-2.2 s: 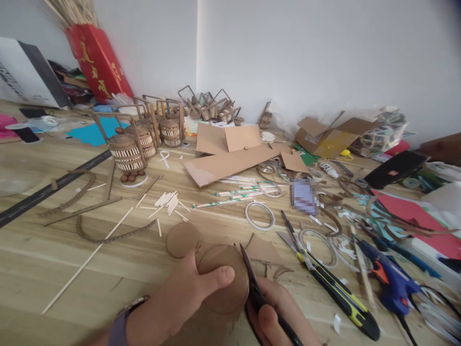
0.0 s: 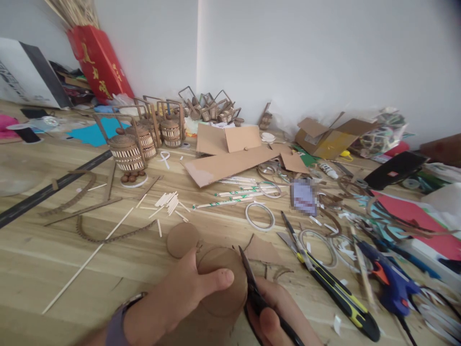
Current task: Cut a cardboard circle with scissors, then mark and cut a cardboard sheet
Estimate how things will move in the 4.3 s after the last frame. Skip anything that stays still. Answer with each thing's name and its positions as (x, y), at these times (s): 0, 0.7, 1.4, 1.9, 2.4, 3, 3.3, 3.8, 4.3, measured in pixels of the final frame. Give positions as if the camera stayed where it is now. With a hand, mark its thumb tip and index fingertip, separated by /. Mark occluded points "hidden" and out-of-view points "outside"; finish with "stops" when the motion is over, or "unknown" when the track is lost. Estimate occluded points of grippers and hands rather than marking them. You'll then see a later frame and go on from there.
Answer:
left hand: (232, 269)/(226, 248) (234, 270)/(228, 250) (234, 273)/(227, 247) (236, 272)/(228, 247) (236, 270)/(228, 244) (237, 271)/(229, 253) (236, 272)/(231, 261) (237, 273)/(232, 258) (237, 273)/(233, 252)
right hand: (264, 315)/(227, 298) (261, 310)/(253, 322) unknown

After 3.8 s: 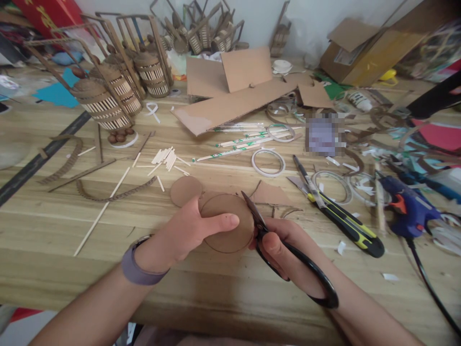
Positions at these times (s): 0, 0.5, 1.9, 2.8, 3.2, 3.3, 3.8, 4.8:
cardboard circle with backing piece: (227, 222) (226, 222) (226, 223) (226, 226) (225, 226) (225, 226) (228, 223) (226, 210)
left hand: (243, 215)/(238, 203) (243, 215)/(239, 198) (242, 217)/(235, 196) (244, 221)/(241, 201) (243, 220)/(241, 201) (243, 220)/(239, 200) (244, 218)/(241, 205) (240, 203)/(234, 199)
right hand: (270, 239)/(265, 256) (269, 235)/(265, 256) (271, 245)/(266, 258) (268, 242)/(261, 258) (266, 241)/(259, 257) (267, 243)/(261, 259) (262, 240)/(260, 254) (256, 236)/(257, 246)

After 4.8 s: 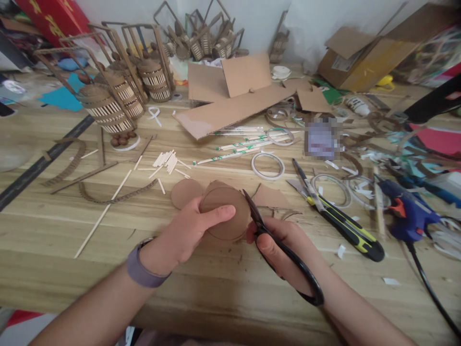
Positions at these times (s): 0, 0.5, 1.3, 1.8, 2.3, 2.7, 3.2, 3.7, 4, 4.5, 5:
left hand: (239, 206)/(233, 202) (241, 209)/(233, 203) (242, 211)/(236, 201) (242, 211)/(237, 202) (243, 212)/(236, 203) (241, 211)/(235, 202) (241, 211)/(238, 203) (242, 212)/(238, 202) (242, 212)/(239, 202) (242, 213)/(236, 202) (245, 216)/(243, 205)
right hand: (255, 238)/(257, 249) (268, 247)/(255, 250) (267, 241)/(252, 252) (266, 238)/(255, 253) (266, 239)/(255, 254) (266, 236)/(256, 255) (264, 236)/(255, 254) (264, 236)/(255, 254) (264, 236)/(256, 253) (264, 238)/(258, 256) (272, 242)/(256, 255)

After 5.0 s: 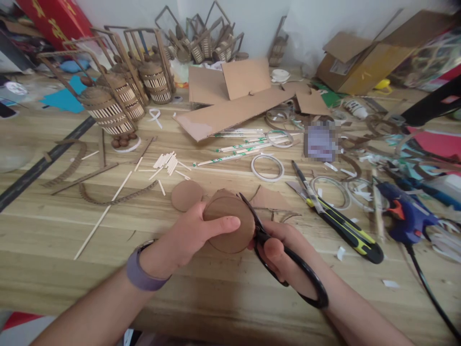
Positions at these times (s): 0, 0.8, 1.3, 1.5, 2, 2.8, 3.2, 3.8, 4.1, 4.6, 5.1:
right hand: (271, 244)/(256, 257) (290, 255)/(271, 266) (282, 250)/(258, 260) (277, 246)/(256, 261) (279, 245)/(256, 260) (274, 247)/(256, 261) (274, 247)/(257, 259) (291, 262)/(271, 266) (283, 257)/(262, 263) (273, 249)/(261, 259) (273, 250)/(265, 259)

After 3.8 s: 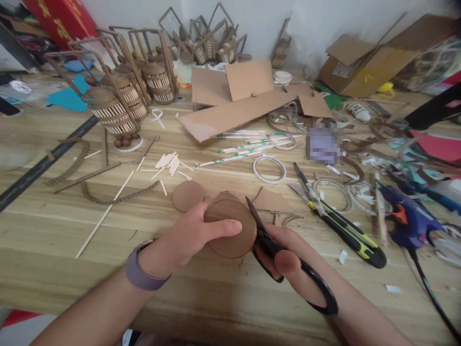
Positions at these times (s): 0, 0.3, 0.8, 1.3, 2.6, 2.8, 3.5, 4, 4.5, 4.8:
black scissors: (264, 239) (264, 240) (265, 241) (266, 241) (265, 241) (265, 241) (265, 243) (264, 242) (264, 241) (276, 229)
cardboard circle with backing piece: (230, 227) (230, 227) (230, 228) (231, 228) (231, 231) (231, 231) (231, 234) (231, 234) (231, 234) (242, 213)
left hand: (247, 223)/(244, 214) (247, 223)/(242, 213) (247, 225)/(242, 214) (248, 224)/(243, 212) (248, 229)/(244, 219) (247, 229)/(243, 219) (246, 234)/(243, 218) (246, 234)/(245, 218) (247, 237)/(245, 221) (247, 215)/(245, 220)
right hand: (296, 265)/(274, 269) (288, 260)/(265, 265) (277, 252)/(263, 262) (277, 253)/(268, 262) (272, 255)/(263, 263) (272, 255)/(263, 263) (271, 261)/(269, 261) (269, 259)/(268, 264) (267, 255)/(262, 263) (281, 233)/(272, 256)

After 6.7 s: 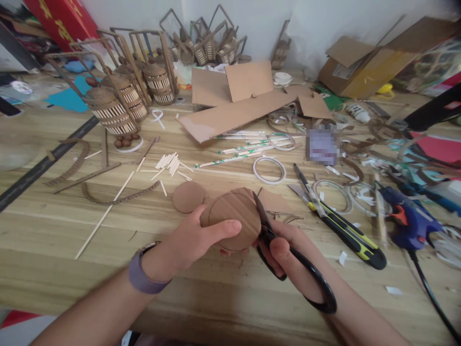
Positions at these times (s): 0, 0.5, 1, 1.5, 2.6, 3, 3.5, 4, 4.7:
left hand: (247, 222)/(237, 213) (246, 224)/(236, 214) (246, 225)/(236, 216) (244, 225)/(238, 214) (249, 219)/(242, 224) (249, 219)/(244, 224) (251, 219)/(245, 227) (247, 220)/(246, 231) (249, 220)/(243, 227)
right hand: (280, 246)/(256, 256) (274, 242)/(256, 256) (276, 242)/(261, 258) (274, 242)/(260, 258) (282, 240)/(256, 257) (277, 235)/(258, 256) (275, 232)/(257, 254) (275, 234)/(253, 255) (274, 237)/(249, 263)

